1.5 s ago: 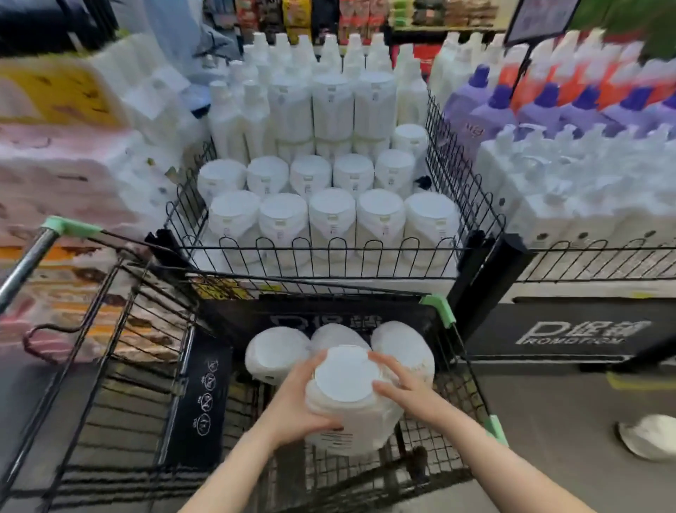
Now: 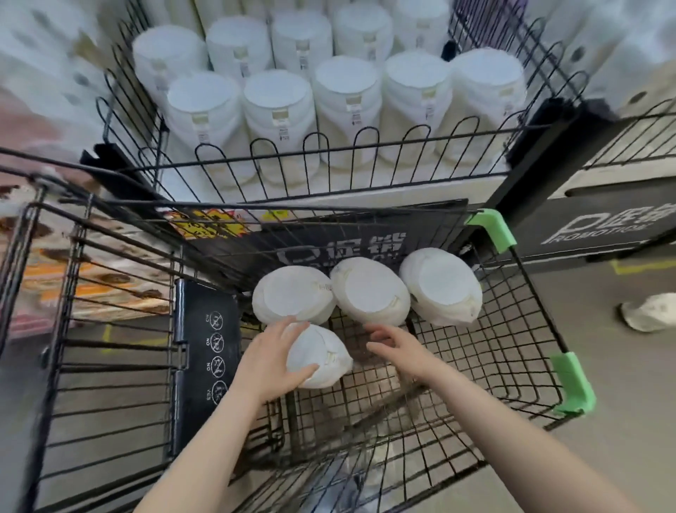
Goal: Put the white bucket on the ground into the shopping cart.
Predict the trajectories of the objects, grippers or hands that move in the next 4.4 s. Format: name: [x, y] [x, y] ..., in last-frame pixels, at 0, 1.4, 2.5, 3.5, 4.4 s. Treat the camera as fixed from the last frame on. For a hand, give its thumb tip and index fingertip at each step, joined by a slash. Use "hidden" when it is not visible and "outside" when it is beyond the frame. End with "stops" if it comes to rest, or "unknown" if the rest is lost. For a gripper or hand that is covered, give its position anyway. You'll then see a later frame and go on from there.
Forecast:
white plastic bucket: [652, 312] [652, 312] [652, 312] [656, 303] outside
left hand: [316, 364]/[306, 321] outside outside outside outside
right hand: [366, 344]/[362, 324] outside outside outside outside

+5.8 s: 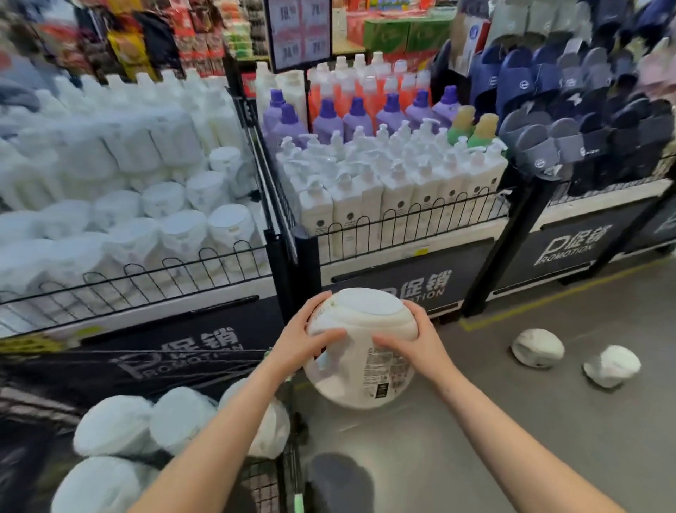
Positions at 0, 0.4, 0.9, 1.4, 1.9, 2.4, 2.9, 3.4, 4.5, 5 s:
white plastic bucket: [102, 487] [102, 487] [102, 487] [102, 487] [85, 490] [68, 491] [17, 505] hidden hidden hidden
white plastic bucket: [360, 347] [240, 410] [116, 494] [148, 484] [165, 491] [145, 494] outside hidden hidden hidden
left hand: [347, 331]/[333, 292] [217, 386]/[202, 355] [105, 473]/[129, 435] [149, 481]/[165, 447] [126, 501]/[139, 457] [116, 509]/[135, 468] [173, 454]/[189, 423] [422, 424]/[421, 399] outside outside
right hand: [371, 340]/[394, 303] [242, 408]/[267, 345] outside/[186, 426] outside/[204, 445] outside/[218, 460] outside/[199, 476] [192, 492]/[223, 461] [460, 471]/[469, 459] outside outside

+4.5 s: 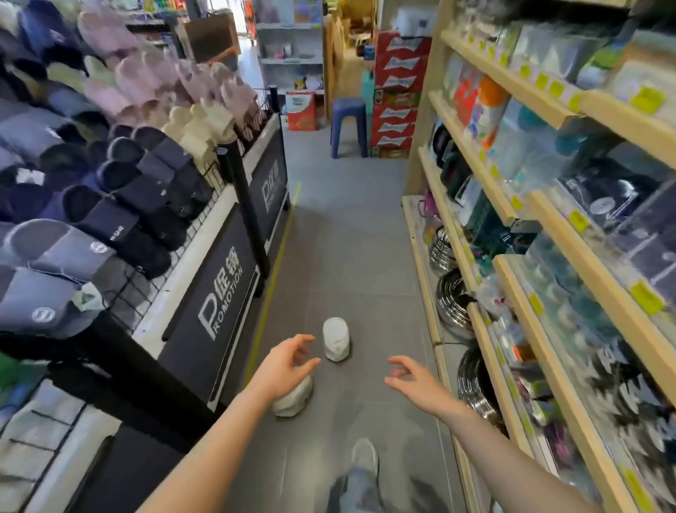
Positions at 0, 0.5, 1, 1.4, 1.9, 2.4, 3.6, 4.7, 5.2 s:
white plastic bucket: [336, 338] [336, 338] [336, 338] [340, 340] [346, 341] [345, 298] [228, 398] hidden hidden
left hand: [318, 360]/[314, 339] [318, 292]/[315, 282] [331, 330]/[331, 318] [340, 340]/[334, 327] [341, 345]/[337, 321] [337, 290]/[331, 267] [219, 397]/[145, 412] unknown
right hand: [386, 380]/[387, 362] [357, 311]/[361, 301] [334, 337]/[339, 323] [343, 348]/[348, 328] [344, 347]/[350, 327] [345, 289]/[352, 275] [231, 376]/[201, 350] unknown

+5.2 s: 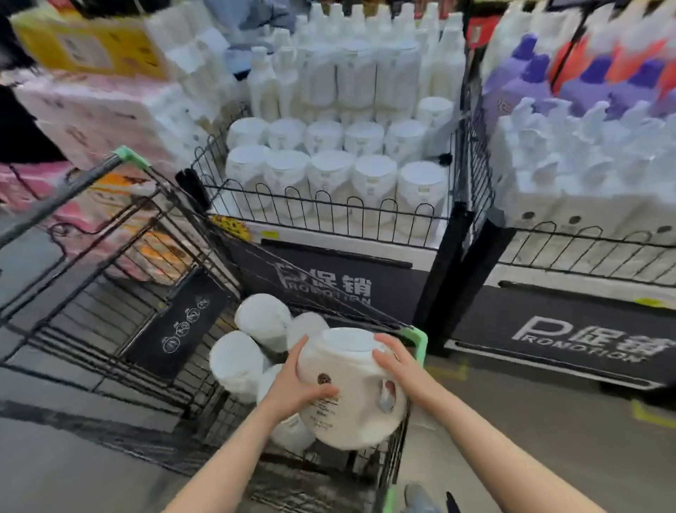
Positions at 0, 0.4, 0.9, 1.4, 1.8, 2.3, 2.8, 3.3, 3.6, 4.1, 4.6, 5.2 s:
white plastic bucket: [352, 387] [345, 431] [346, 447] [342, 449] [337, 429] [340, 446] stops
left hand: [342, 389]/[309, 334] [317, 451]/[322, 370] [315, 460]/[339, 401] [312, 453]/[342, 407] [306, 434]/[336, 403] [429, 417]/[440, 393] outside outside outside outside outside outside
right hand: [371, 347]/[369, 333] [344, 419]/[377, 408] [345, 453]/[368, 449] [350, 455]/[363, 427] [347, 433]/[360, 409] [468, 481]/[467, 466] outside outside outside outside outside outside

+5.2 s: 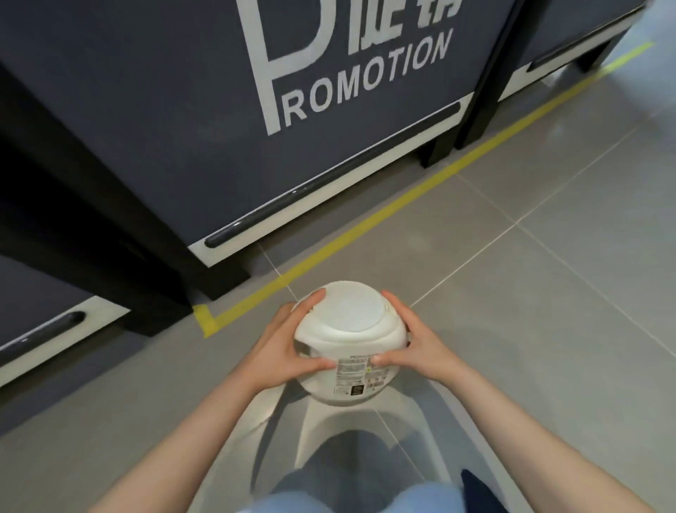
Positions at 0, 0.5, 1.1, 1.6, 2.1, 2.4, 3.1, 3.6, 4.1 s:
white plastic bucket: [350, 342] [398, 77] hidden hidden hidden hidden hidden hidden hidden

